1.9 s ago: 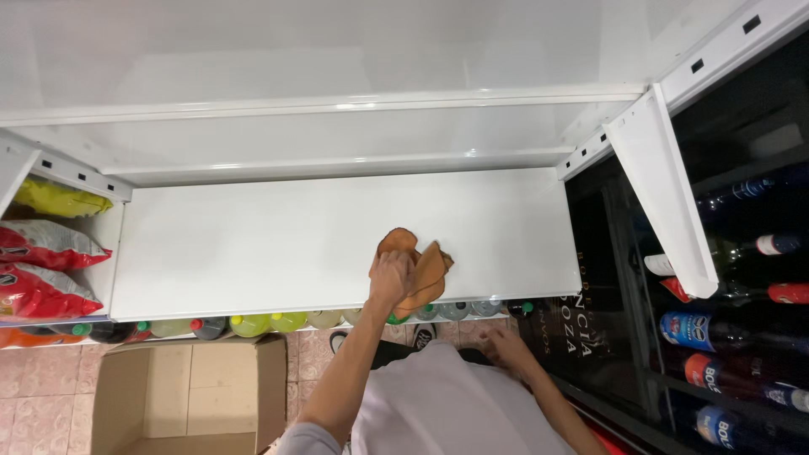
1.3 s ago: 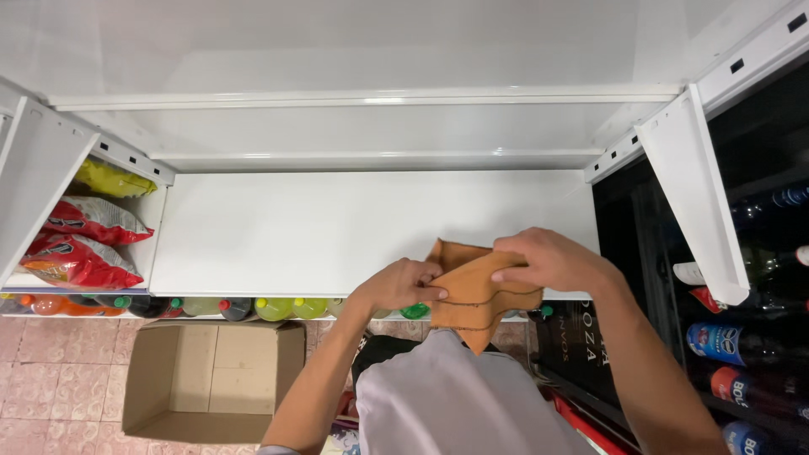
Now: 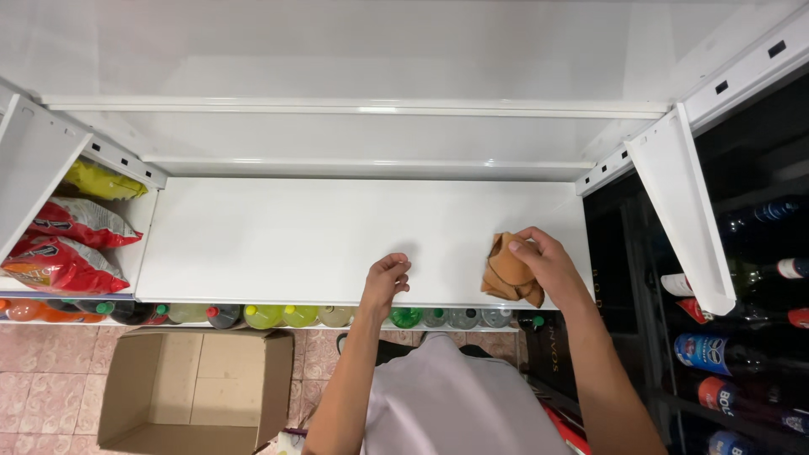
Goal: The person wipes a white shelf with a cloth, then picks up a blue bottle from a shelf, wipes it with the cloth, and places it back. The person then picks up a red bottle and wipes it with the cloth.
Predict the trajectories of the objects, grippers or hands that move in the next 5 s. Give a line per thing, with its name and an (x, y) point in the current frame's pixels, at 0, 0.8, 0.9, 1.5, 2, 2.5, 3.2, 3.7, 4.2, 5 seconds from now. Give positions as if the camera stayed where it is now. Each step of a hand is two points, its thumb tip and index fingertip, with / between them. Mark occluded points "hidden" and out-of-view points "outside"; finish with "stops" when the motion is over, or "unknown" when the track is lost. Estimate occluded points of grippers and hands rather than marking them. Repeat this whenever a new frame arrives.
orange cloth: (511, 270) (521, 281) (525, 283) (506, 278) (509, 285) (491, 288) (491, 270) (471, 259) (450, 242) (423, 255)
left hand: (412, 272)/(411, 268) (452, 281)/(455, 257) (456, 288)/(467, 253) (450, 276)/(443, 262) (425, 336)/(425, 333) (463, 294)/(457, 267) (484, 287)/(485, 241) (445, 242)/(451, 251) (409, 255)/(406, 259) (401, 314)/(395, 296)
right hand: (516, 250)/(514, 254) (523, 278)/(521, 281) (515, 284)/(513, 289) (549, 263)/(544, 261) (508, 267)/(531, 261) (508, 292)/(515, 284) (495, 253)/(501, 256) (491, 235)/(487, 236) (483, 246)/(475, 235) (468, 286)/(478, 274)

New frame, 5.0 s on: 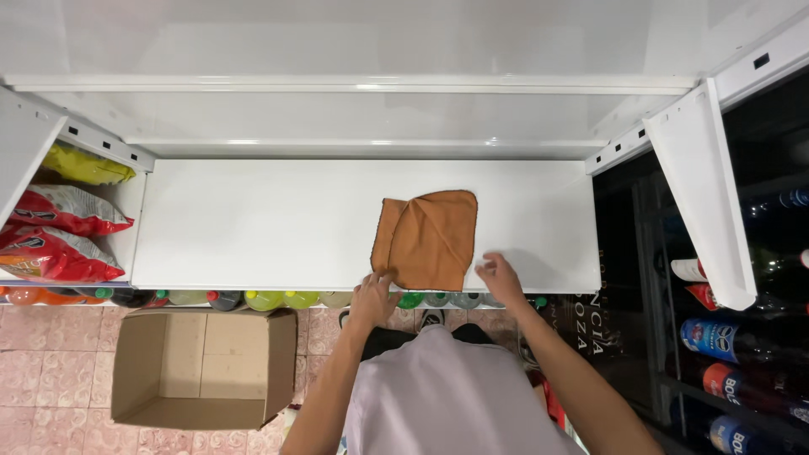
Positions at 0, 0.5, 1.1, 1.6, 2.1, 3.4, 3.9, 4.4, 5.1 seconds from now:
orange cloth: (426, 240) (420, 250) (420, 245) (418, 252) (418, 251) (418, 254) (422, 259) (429, 256) (457, 265)
left hand: (404, 301)/(397, 282) (402, 320)/(401, 302) (401, 264)/(400, 263) (405, 290)/(405, 289) (400, 280)/(396, 281) (396, 245)/(376, 249) (386, 272)/(373, 268) (413, 257)/(411, 255) (439, 265)/(422, 256)
right hand: (473, 272)/(483, 259) (451, 216)/(459, 213) (432, 276)/(424, 260) (444, 230)/(446, 229) (423, 305)/(419, 295) (446, 304)/(450, 280) (475, 293)/(477, 294) (457, 276)/(469, 270) (487, 257)/(505, 245)

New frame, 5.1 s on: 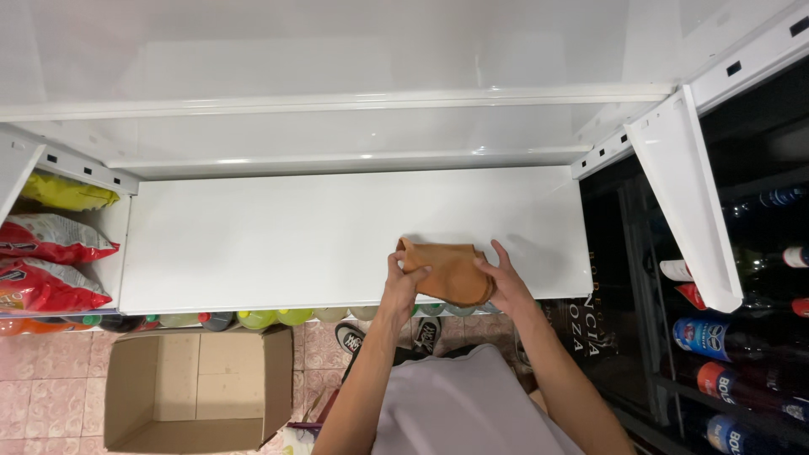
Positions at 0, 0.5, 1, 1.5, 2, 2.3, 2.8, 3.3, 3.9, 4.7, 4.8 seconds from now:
orange cloth: (447, 272) (436, 253) (434, 245) (539, 266) (562, 213) (488, 293) (418, 280) (561, 269) (497, 241) (365, 273) (390, 270)
left hand: (430, 273)/(412, 265) (412, 259)/(395, 250) (391, 342)/(390, 347) (372, 365)/(374, 366) unknown
right hand: (477, 264)/(495, 250) (471, 255)/(470, 237) (401, 261)/(400, 228) (504, 261)/(519, 236) (532, 195)/(557, 183) (452, 291)/(467, 265) (383, 290)/(385, 262) (528, 255)/(550, 237) (486, 231)/(509, 215) (346, 292)/(330, 273) (369, 289)/(355, 268)

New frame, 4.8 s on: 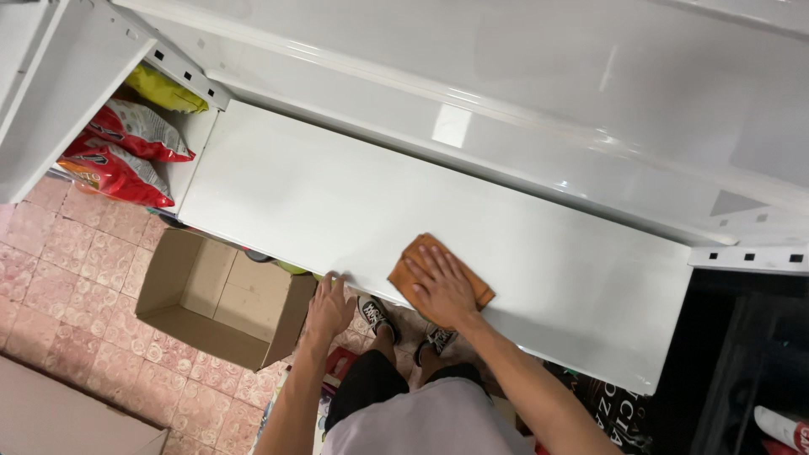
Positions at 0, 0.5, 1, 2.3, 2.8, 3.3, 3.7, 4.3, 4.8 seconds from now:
orange cloth: (440, 281) (527, 302) (335, 228) (338, 245) (357, 245) (420, 271) (441, 266) stops
left hand: (357, 306)/(348, 284) (346, 299)/(344, 278) (226, 267)/(229, 254) (210, 238)/(217, 226) (230, 251)/(228, 219) (245, 252)/(230, 215) (281, 247)/(282, 222) (408, 328)/(423, 300) (396, 326)/(411, 309)
right hand: (413, 294)/(406, 267) (506, 281)/(531, 266) (299, 222)/(315, 199) (298, 240)/(308, 220) (318, 242)/(336, 235) (371, 271)/(388, 241) (382, 352)/(394, 349) outside outside

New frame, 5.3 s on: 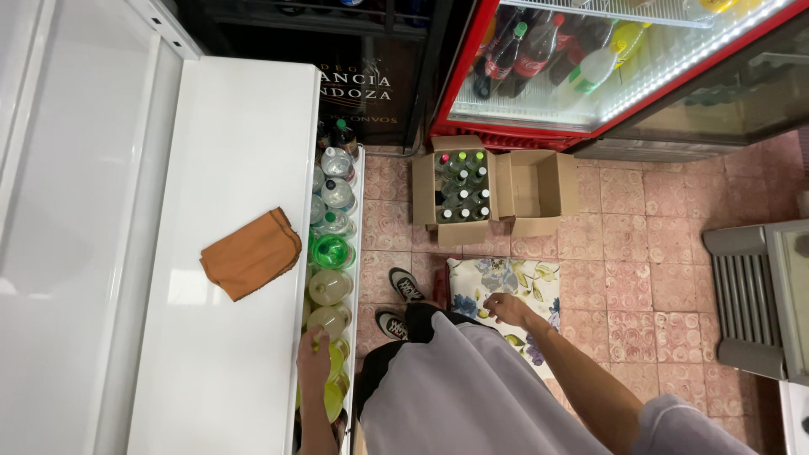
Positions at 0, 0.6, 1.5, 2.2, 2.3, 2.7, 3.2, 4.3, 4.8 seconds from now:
left hand: (325, 341)/(323, 331) (329, 350)/(333, 343) (348, 307)/(352, 300) (377, 251)/(380, 249) (377, 249)/(380, 247) (394, 239)/(394, 241) (405, 235)/(410, 236) (419, 247)/(422, 250) (377, 242)/(385, 240)
right hand: (488, 308)/(485, 313) (469, 298)/(469, 305) (479, 254)/(475, 263) (450, 162)/(451, 173) (449, 165)/(451, 176) (479, 192)/(478, 200) (479, 227)/(480, 231) (457, 234)/(457, 236) (420, 211)/(426, 213)

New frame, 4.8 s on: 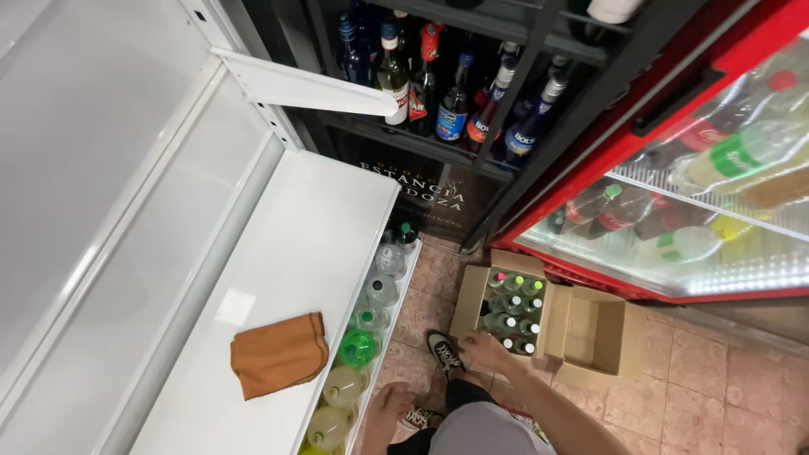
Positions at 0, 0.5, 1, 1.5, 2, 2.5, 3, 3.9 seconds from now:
blue Bols liqueur bottle: (525, 134) (525, 134) (522, 122) (522, 126) (524, 131) (523, 137) (443, 233) (318, 417)
left hand: (405, 387)/(414, 384) (351, 406)/(366, 401) (360, 324)/(375, 321) (378, 296)/(391, 296) (367, 295)/(382, 294) (355, 294)/(372, 294) (405, 214)/(398, 218) outside/(289, 407)
right hand: (460, 353)/(465, 356) (489, 297)/(488, 294) (509, 121)/(550, 115) (521, 114)/(536, 112) (521, 115)/(534, 116) (520, 118)/(537, 122) (431, 183)/(430, 188) (257, 353)/(265, 348)

